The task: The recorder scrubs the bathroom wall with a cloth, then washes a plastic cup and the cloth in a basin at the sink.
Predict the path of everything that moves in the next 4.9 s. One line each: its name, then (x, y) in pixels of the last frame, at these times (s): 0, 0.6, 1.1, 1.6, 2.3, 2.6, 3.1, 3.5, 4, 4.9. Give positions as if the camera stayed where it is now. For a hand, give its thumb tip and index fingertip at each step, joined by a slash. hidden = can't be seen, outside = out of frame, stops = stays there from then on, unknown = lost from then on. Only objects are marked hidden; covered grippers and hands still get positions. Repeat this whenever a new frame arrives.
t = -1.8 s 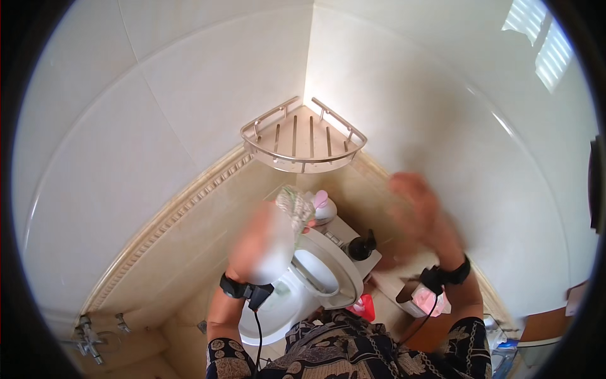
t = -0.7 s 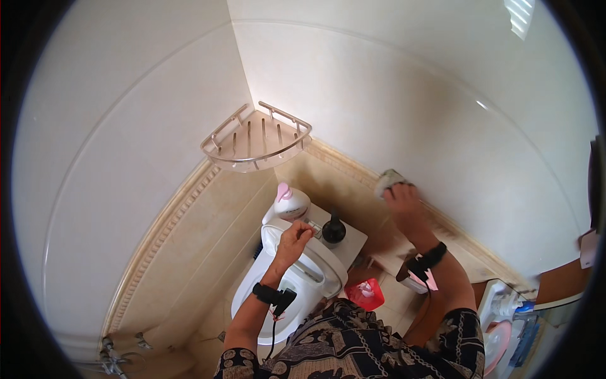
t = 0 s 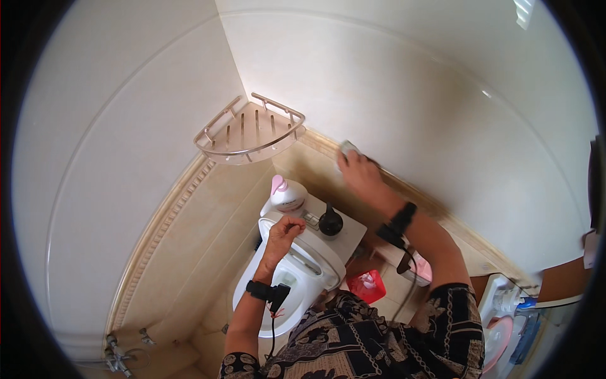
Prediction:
grey cleaning cloth with green edging: (347, 150) (458, 223) (369, 146) (569, 215) (383, 40) (373, 45) outside hidden hidden hidden
left hand: (299, 226)/(302, 222) (315, 216)/(315, 215) (318, 211)/(317, 210) (318, 215)/(317, 214) (247, 180)/(241, 162) (161, 114)/(155, 89) (153, 104)/(138, 80) (148, 106)/(132, 85) (152, 105)/(134, 83) (146, 106)/(131, 82)
right hand: (350, 169)/(341, 150) (454, 231)/(458, 217) (373, 169)/(365, 147) (558, 199)/(578, 203) (366, 70)/(355, 47) (352, 70)/(340, 36) (235, 24)/(221, 17) unknown

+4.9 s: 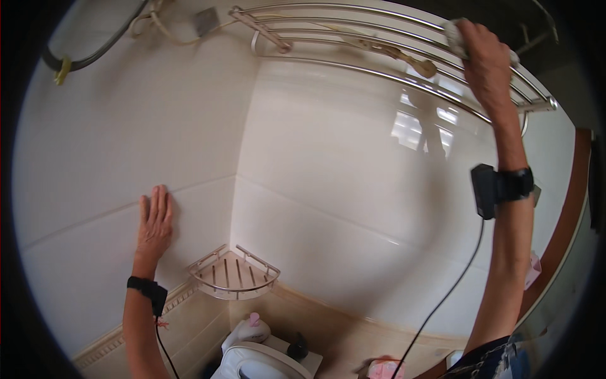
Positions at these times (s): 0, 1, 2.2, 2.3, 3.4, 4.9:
grey cleaning cloth with green edging: (458, 38) (264, 54) (500, 113) (500, 111) (395, 17) (322, 24)
left hand: (164, 220)/(164, 194) (168, 222)/(165, 196) (156, 216)/(157, 192) (156, 216)/(157, 193) (163, 218)/(165, 194) (350, 72)/(361, 62)
right hand: (470, 50)/(458, 25) (276, 61)/(270, 52) (518, 92)/(509, 95) (517, 94)/(507, 94) (372, 31)/(370, 20) (276, 32)/(269, 24)

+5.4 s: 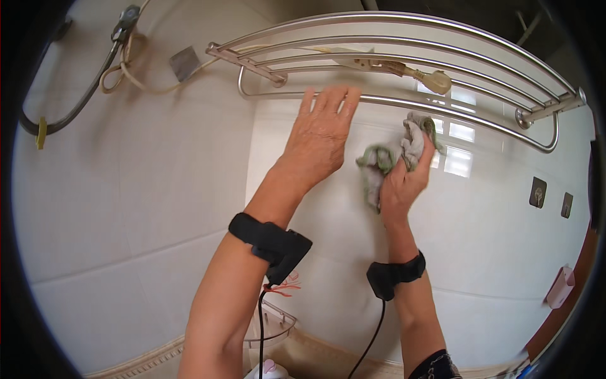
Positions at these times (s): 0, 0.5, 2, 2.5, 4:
grey cleaning cloth with green edging: (398, 156) (405, 104) (496, 127) (391, 101) (331, 281)
cream power plug with cord: (437, 82) (437, 82) (364, 88) (365, 92) (370, 96)
left hand: (328, 132)/(358, 92) (322, 133)/(352, 93) (320, 127)/(349, 92) (316, 128)/(344, 93) (319, 238)/(341, 225)
right hand: (399, 147)/(420, 127) (420, 114)/(411, 104) (502, 137)/(494, 126) (409, 94)/(399, 86) (404, 269)/(390, 265)

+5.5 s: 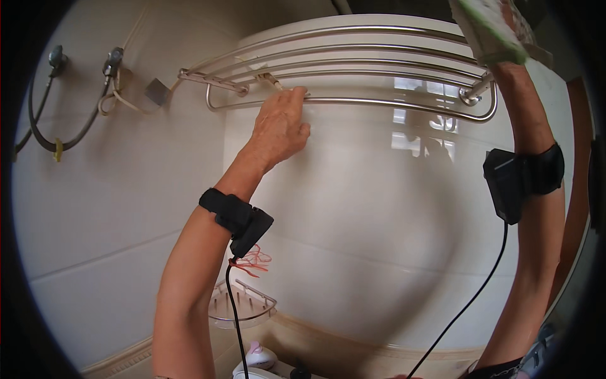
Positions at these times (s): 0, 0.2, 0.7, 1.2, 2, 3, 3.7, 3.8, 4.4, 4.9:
grey cleaning cloth with green edging: (492, 30) (396, 105) (422, 86) (328, 91) (398, 126) (299, 60) (144, 256) (166, 262) (457, 185) (429, 280)
cream power plug with cord: (282, 88) (278, 92) (278, 93) (276, 90) (277, 94) hidden (289, 100) stops
left hand: (302, 121)/(304, 94) (291, 127)/(299, 101) (296, 126)/(311, 97) (296, 125)/(308, 97) (299, 131)/(306, 98) (215, 198)/(215, 171) (82, 236)/(81, 234) (77, 234)/(78, 230) (188, 265)/(186, 252) (432, 259)/(446, 237)
right hand: outside (394, 56)/(383, 33) (409, 79)/(404, 70) (296, 78)/(294, 60) (410, 84)/(385, 62) (265, 52)/(247, 43) (121, 239)/(119, 233) (130, 269)/(128, 262) (453, 189)/(456, 165) (420, 296)/(412, 288)

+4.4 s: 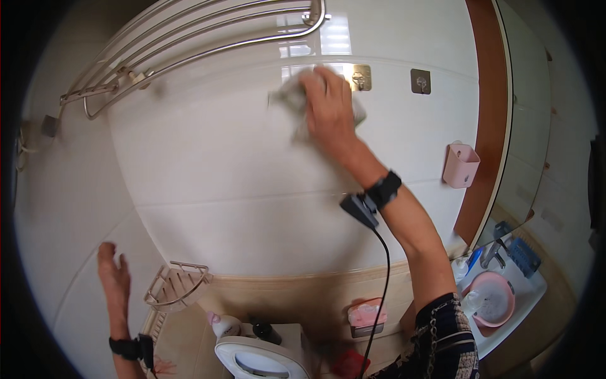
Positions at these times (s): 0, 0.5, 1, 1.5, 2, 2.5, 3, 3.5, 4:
grey cleaning cloth with green edging: (305, 104) (327, 203) (396, 139) (427, 136) (399, 233) (402, 248) (402, 235) (440, 223) (455, 211)
left hand: (117, 258)/(111, 247) (303, 181)/(309, 156) (334, 159)/(336, 130) (349, 160)/(354, 132) (452, 182)/(454, 160) (459, 181)/(457, 169) (458, 182)/(461, 161) (451, 178)/(458, 152) (432, 168)/(445, 142)
right hand: (304, 108)/(296, 85) (324, 220)/(309, 214) (373, 157)/(380, 135) (400, 145)/(418, 124) (378, 240)/(375, 226) (386, 262)/(382, 249) (397, 250)/(396, 237) (427, 230)/(438, 219) (426, 210)/(440, 198)

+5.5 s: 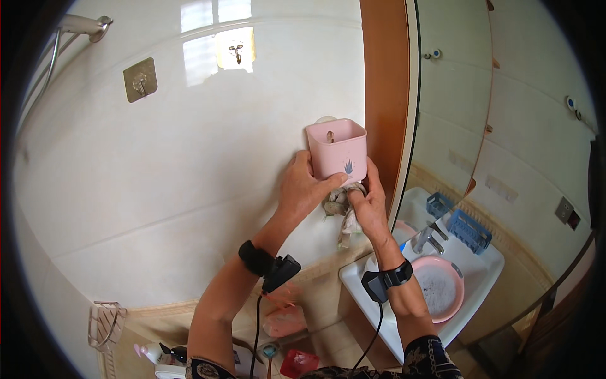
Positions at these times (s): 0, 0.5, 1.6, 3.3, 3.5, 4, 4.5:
grey cleaning cloth with green edging: (344, 207) (341, 207) (375, 300) (387, 365) (400, 363) (484, 298) (456, 290)
pink square plastic cup: (337, 152) (338, 145) (351, 254) (390, 330) (406, 334) (437, 321) (424, 315)
left hand: (341, 177)/(317, 160) (340, 170)/(315, 148) (349, 273)/(329, 235) (386, 317)/(392, 303) (404, 320)/(407, 309) (407, 303)/(422, 292) (402, 293)/(411, 286)
right hand: (353, 194)/(360, 156) (343, 180)/(354, 148) (382, 280)/(380, 268) (394, 358)/(383, 339) (409, 358)/(393, 351) (493, 300)/(492, 284) (466, 309)/(463, 299)

